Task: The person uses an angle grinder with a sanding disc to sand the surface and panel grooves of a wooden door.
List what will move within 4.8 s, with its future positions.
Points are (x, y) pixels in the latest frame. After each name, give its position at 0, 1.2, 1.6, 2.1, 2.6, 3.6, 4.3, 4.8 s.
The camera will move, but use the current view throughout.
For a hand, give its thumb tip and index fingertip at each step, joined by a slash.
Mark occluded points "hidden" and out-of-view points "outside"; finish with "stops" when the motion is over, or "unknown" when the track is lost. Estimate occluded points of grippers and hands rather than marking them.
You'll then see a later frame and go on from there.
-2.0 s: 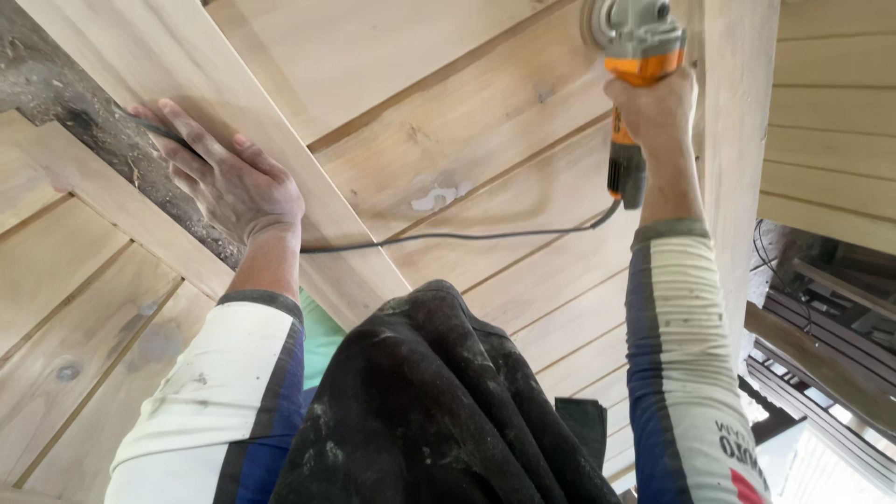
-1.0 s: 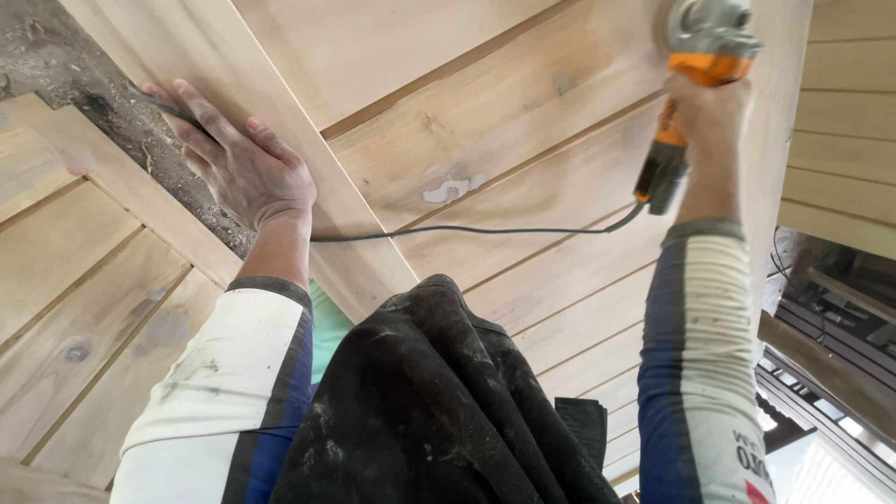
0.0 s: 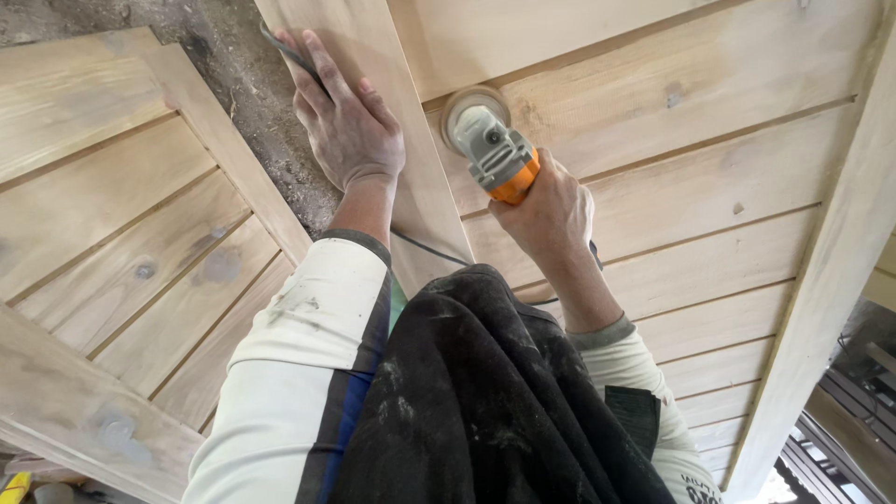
orange angle grinder with sanding disc: (510, 171) (772, 142) (649, 169) (506, 183) (586, 167) (753, 132) (523, 210) (584, 202)
left hand: (362, 81)/(305, 35) (364, 93)/(323, 44) (356, 91)/(307, 47) (351, 92)/(301, 47) (353, 94)/(310, 49) stops
right hand: (496, 202)/(524, 171) (738, 150)/(787, 133) (616, 178)/(649, 158) (493, 206)/(522, 175) (559, 188)/(590, 161) (713, 145)/(765, 135) (508, 230)/(534, 195) (562, 220)/(589, 190)

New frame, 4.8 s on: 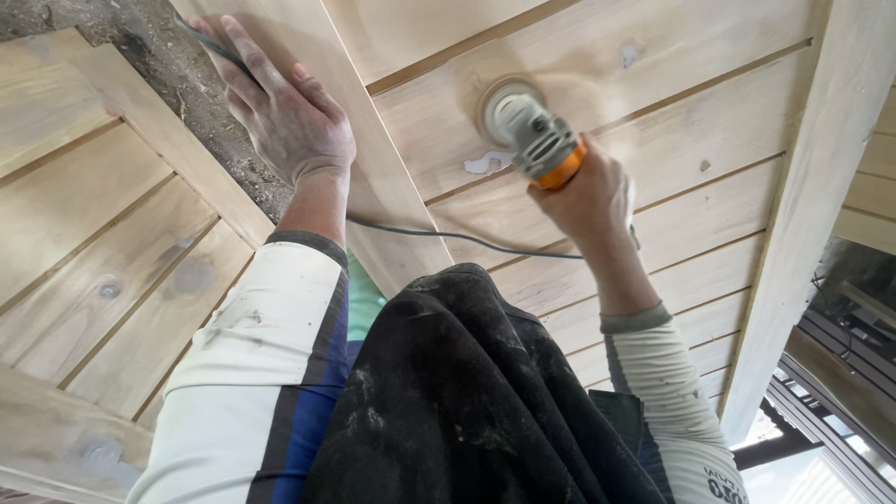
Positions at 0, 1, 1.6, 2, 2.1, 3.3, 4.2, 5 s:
orange angle grinder with sanding disc: (557, 162) (597, 141) (588, 171) (689, 161) (715, 142) (626, 135) (763, 90) (547, 253)
left hand: (289, 76)/(231, 30) (303, 71)/(243, 26) (299, 74)/(237, 30) (314, 67)/(253, 22) (317, 61)/(255, 16) (324, 29)/outside (357, 2)/outside outside
right hand: (537, 185)/(561, 149) (568, 161)/(597, 138) (562, 189)/(586, 156) (651, 156)/(680, 137) (683, 155)/(710, 144) (611, 155)/(642, 133) (734, 92)/(765, 93) (527, 259)/(561, 242)

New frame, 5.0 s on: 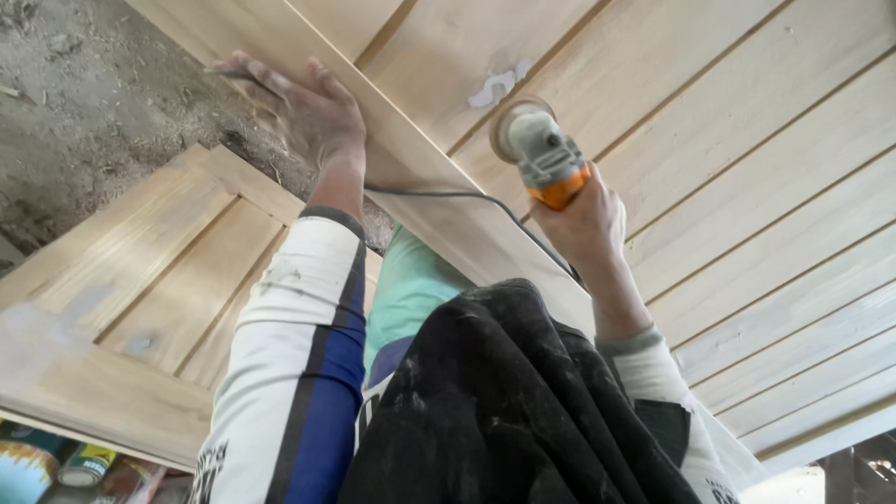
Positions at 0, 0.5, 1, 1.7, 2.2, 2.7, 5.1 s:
orange angle grinder with sanding disc: (557, 182) (678, 206) (654, 288) (639, 275) (632, 273) (630, 270) (596, 295)
left hand: (312, 54)/(242, 48) (407, 92)/(346, 60) (353, 22)/(316, 67) (358, 30)/(335, 77) (355, 36)/(339, 80) (354, 30)/(333, 75) unknown
right hand: (537, 195)/(569, 166) (660, 200)/(660, 181) (690, 290)/(665, 248) (665, 273)/(633, 247) (660, 270)/(627, 246) (658, 267)/(626, 241) (620, 289)/(587, 267)

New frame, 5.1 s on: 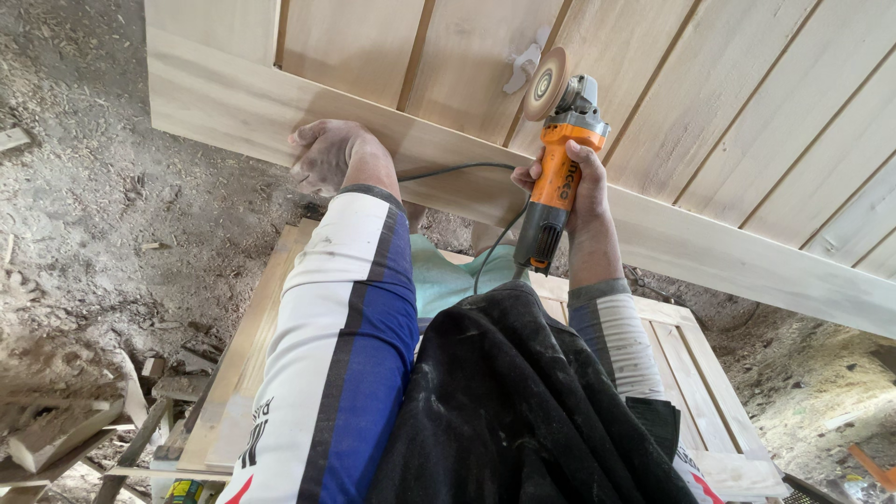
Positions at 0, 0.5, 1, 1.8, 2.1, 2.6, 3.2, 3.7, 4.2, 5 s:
orange angle grinder with sanding disc: (563, 165) (569, 164) (556, 159) (559, 160) (558, 159) (563, 152) (572, 138) (565, 153) (562, 176) (737, 241)
right hand: (572, 145)/(543, 150) (586, 146)/(551, 151) (566, 139)/(536, 144) (570, 139)/(540, 145) (570, 138)/(541, 145) (574, 131)/(545, 137) (584, 120)/(555, 126) (574, 134)/(545, 134) (575, 159)/(543, 161) (763, 240)/(708, 232)

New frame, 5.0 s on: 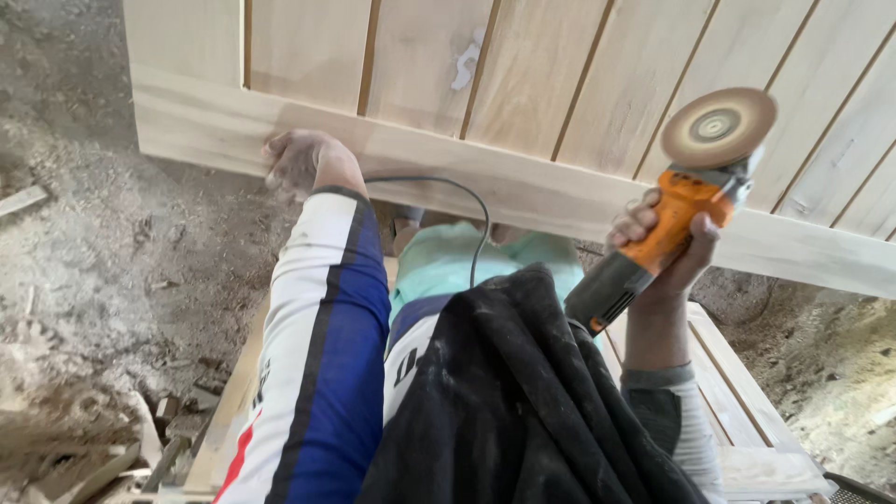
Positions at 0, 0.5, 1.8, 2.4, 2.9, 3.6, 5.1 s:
orange angle grinder with sanding disc: (679, 217) (550, 139) (324, 130) (408, 115) (410, 78) outside (398, 72)
left hand: (268, 158)/(285, 185) (251, 216)/(246, 228) (266, 193)/(273, 215) (274, 197)/(277, 222) (279, 196)/(279, 222) (276, 191)/(279, 211) (276, 196)/(282, 214)
right hand: (701, 215)/(655, 210) (530, 148)/(534, 132) (334, 154)/(330, 120) (418, 141)/(411, 105) (415, 108)/(407, 69) outside (409, 93)/(392, 58)

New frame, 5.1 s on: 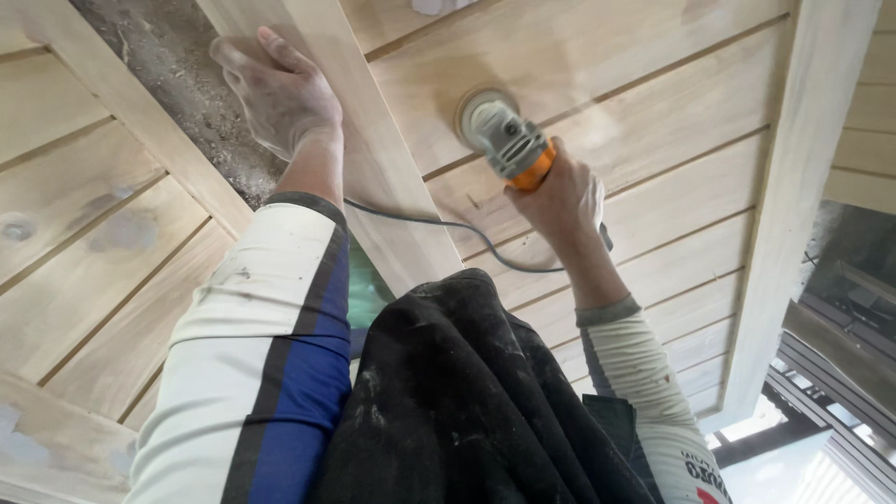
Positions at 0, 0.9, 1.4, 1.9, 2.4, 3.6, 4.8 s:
orange angle grinder with sanding disc: (526, 164) (726, 115) (538, 140) (469, 160) (520, 156) (745, 87) (541, 120)
left hand: (261, 28)/(226, 37) (276, 32)/(243, 35) (265, 36)/(231, 45) (258, 39)/(221, 45) (266, 39)/(230, 45) (279, 37)/(237, 39) (256, 47)/(222, 55)
right hand: (512, 186)/(539, 151) (690, 123)/(735, 116) (516, 161)/(557, 132) (459, 189)/(491, 151) (502, 180)/(540, 148) (713, 92)/(763, 78) (518, 143)/(560, 110)

